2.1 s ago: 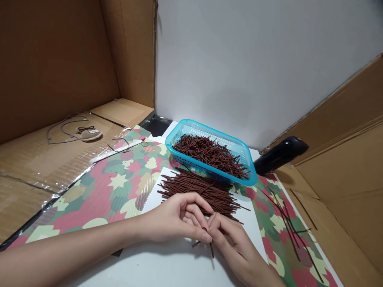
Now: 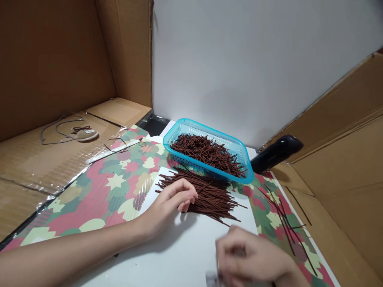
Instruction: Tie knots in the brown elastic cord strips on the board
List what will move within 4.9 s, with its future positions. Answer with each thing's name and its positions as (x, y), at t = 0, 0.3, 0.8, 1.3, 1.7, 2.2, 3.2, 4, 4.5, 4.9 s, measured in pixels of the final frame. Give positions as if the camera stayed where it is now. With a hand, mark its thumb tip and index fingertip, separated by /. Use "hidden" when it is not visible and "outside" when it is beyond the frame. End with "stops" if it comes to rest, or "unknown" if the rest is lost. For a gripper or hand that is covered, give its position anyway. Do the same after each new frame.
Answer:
brown elastic cord strip: hidden hidden hidden hidden (203, 213) (211, 217) (216, 216) (212, 220) (209, 226) (208, 224)
left hand: (194, 191)/(195, 198) (196, 192)/(194, 200) (193, 193)/(194, 194) (193, 191)/(192, 196) (200, 204)/(190, 209) (200, 214)/(199, 215) (199, 208)/(200, 214) (212, 218)/(211, 214) (211, 227)/(208, 228) (211, 218)/(209, 224)
right hand: (221, 237)/(224, 253) (240, 188)/(230, 186) (211, 208)/(207, 206) (216, 204)/(215, 194) (225, 202)/(214, 199) (225, 211)/(222, 223) (247, 238)/(243, 236) (211, 227)/(214, 223) (209, 231)/(218, 226) (213, 222)/(218, 220)

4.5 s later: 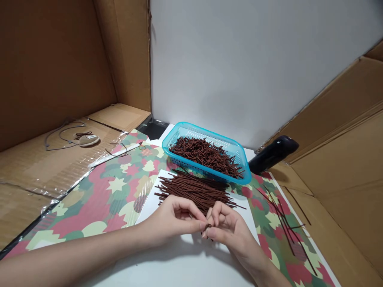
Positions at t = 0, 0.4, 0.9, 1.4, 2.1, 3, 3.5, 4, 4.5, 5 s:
brown elastic cord strip: (207, 226) (206, 224) (203, 208) (206, 219) (201, 238) (200, 234) (200, 234) (208, 216) (207, 220) (202, 223)
left hand: (209, 227)/(206, 228) (208, 218)/(207, 224) (199, 203)/(199, 206) (207, 216)/(204, 221) (202, 235)/(193, 243) (204, 242)/(206, 234) (198, 243)/(200, 238) (207, 221)/(206, 209) (207, 219)/(207, 213) (207, 230)/(203, 221)
right hand: (207, 231)/(216, 226) (210, 222)/(216, 220) (216, 210)/(211, 198) (212, 222)/(213, 218) (215, 239)/(223, 243) (211, 231)/(221, 231) (214, 236)/(220, 232) (220, 218)/(232, 229) (213, 228)/(221, 236) (211, 221)/(206, 235)

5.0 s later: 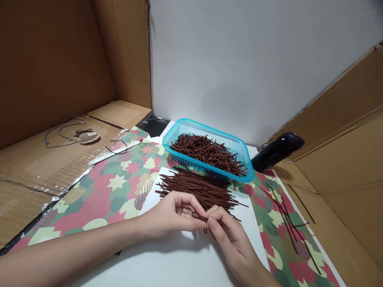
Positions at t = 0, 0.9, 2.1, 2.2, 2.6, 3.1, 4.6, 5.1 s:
brown elastic cord strip: hidden hidden hidden hidden hidden (206, 221) (207, 201) (210, 206)
left hand: (208, 228)/(205, 219) (207, 241)/(198, 225) (195, 202)/(196, 204) (193, 203)/(195, 205) (197, 204)/(198, 207) (200, 209)/(203, 212) (193, 195)/(192, 201) (197, 198)/(196, 203)
right hand: (212, 219)/(207, 233) (210, 232)/(209, 249) (214, 206)/(210, 207) (213, 207)/(208, 207) (211, 210)/(206, 206) (218, 207)/(211, 204) (226, 210)/(227, 216) (242, 224)/(238, 226)

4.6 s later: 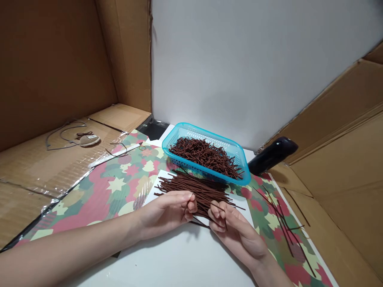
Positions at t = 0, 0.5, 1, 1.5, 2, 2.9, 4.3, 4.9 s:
brown elastic cord strip: (205, 203) (207, 208) (208, 220) (208, 222) (208, 218) (206, 222) (204, 220) (203, 221)
left hand: (191, 197)/(191, 203) (195, 200)/(194, 205) (203, 211)/(203, 218) (204, 210)/(204, 216) (206, 214)/(207, 211) (207, 216)/(207, 219) (200, 224)/(204, 227) (202, 224)/(196, 224)
right hand: (223, 212)/(225, 218) (238, 226)/(234, 228) (213, 224)/(211, 227) (214, 225)/(212, 227) (207, 225)/(209, 223) (206, 223)/(210, 225) (208, 221)/(223, 221) (207, 221)/(209, 217)

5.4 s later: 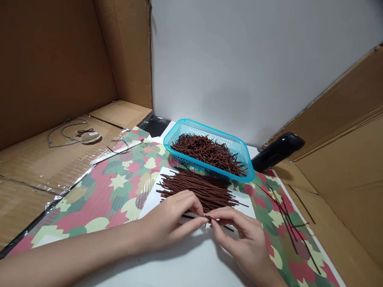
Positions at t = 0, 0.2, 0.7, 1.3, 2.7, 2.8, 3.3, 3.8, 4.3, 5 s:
brown elastic cord strip: (209, 218) (210, 221) (211, 219) (215, 217) (207, 227) (208, 217) (210, 212) (209, 216) stops
left hand: (205, 221)/(203, 222) (205, 225)/(205, 229) (202, 226)/(199, 230) (201, 227)/(194, 219) (205, 235)/(204, 224) (202, 219)/(206, 212) (207, 206)/(203, 211) (209, 214)/(207, 219) (208, 215)/(209, 222) (214, 222)/(204, 231)
right hand: (213, 224)/(209, 221) (214, 226)/(212, 224) (221, 222)/(219, 222) (217, 219)/(218, 220) (210, 230)/(210, 233) (213, 221)/(214, 223) (219, 216)/(215, 210) (211, 216)/(212, 214) (212, 210)/(212, 207) (211, 209)/(209, 214)

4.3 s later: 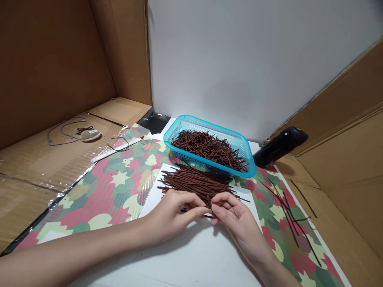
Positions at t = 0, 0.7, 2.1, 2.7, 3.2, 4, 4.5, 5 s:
brown elastic cord strip: (211, 209) (209, 210) (209, 216) (211, 225) (212, 234) hidden hidden hidden
left hand: (209, 210)/(210, 217) (215, 217)/(205, 226) (210, 216)/(204, 227) (208, 229)/(204, 237) (203, 245)/(199, 249) (190, 191)/(189, 194) (190, 189)/(189, 190) (200, 172)/(200, 176)
right hand: (213, 206)/(212, 202) (212, 204)/(210, 209) (212, 214)/(212, 212) (214, 227)/(225, 215) (217, 245)/(217, 219) (236, 165)/(237, 163) (209, 193)/(204, 197) (229, 170)/(227, 178)

